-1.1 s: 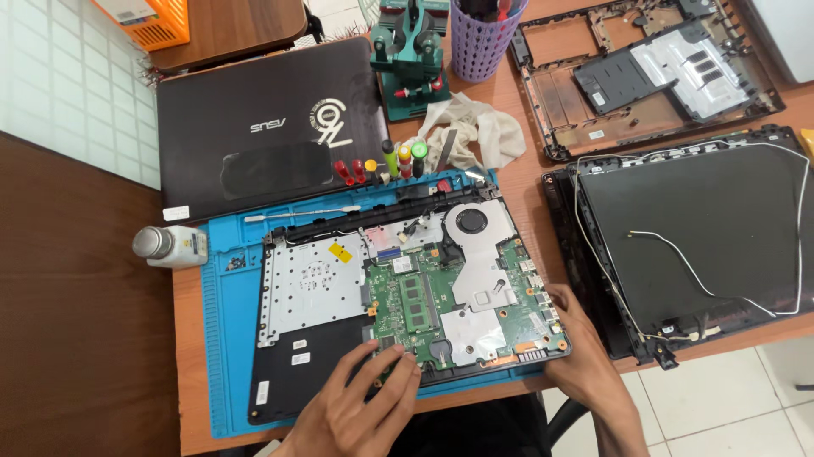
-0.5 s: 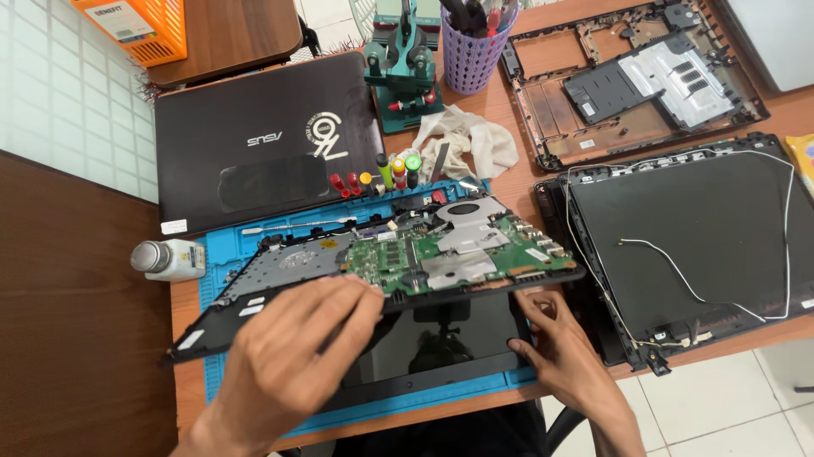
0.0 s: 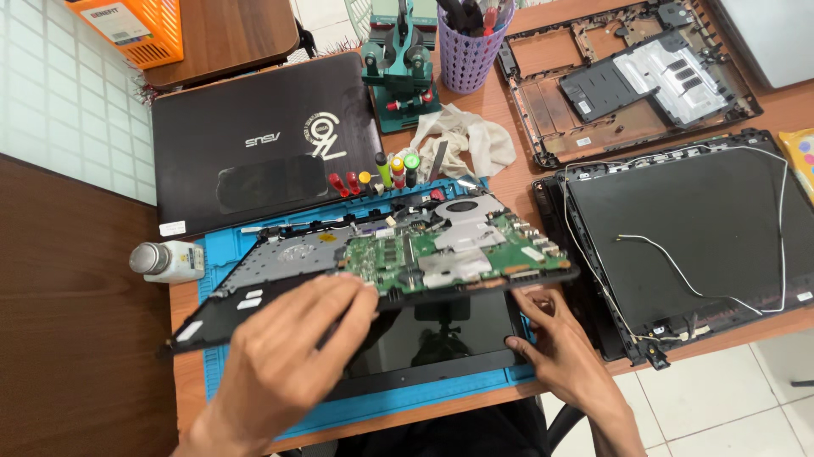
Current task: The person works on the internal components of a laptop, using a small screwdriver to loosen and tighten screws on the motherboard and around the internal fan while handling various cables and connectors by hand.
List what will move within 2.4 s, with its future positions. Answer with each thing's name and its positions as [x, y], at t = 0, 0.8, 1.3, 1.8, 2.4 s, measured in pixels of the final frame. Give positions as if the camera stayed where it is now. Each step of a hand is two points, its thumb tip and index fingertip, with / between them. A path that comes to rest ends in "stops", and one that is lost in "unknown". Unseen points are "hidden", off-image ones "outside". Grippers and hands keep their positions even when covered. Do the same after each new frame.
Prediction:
black laptop with exposed motherboard: [385, 267] [393, 302] stops
left hand: [351, 315]/[363, 286] [395, 395]/[397, 376] [391, 392]/[394, 376] [265, 328]/[252, 312] [260, 326]/[263, 317]
right hand: [502, 345]/[506, 283] [529, 298]/[520, 279] [508, 312]/[515, 280] [504, 312]/[515, 284] [508, 280]/[516, 267]

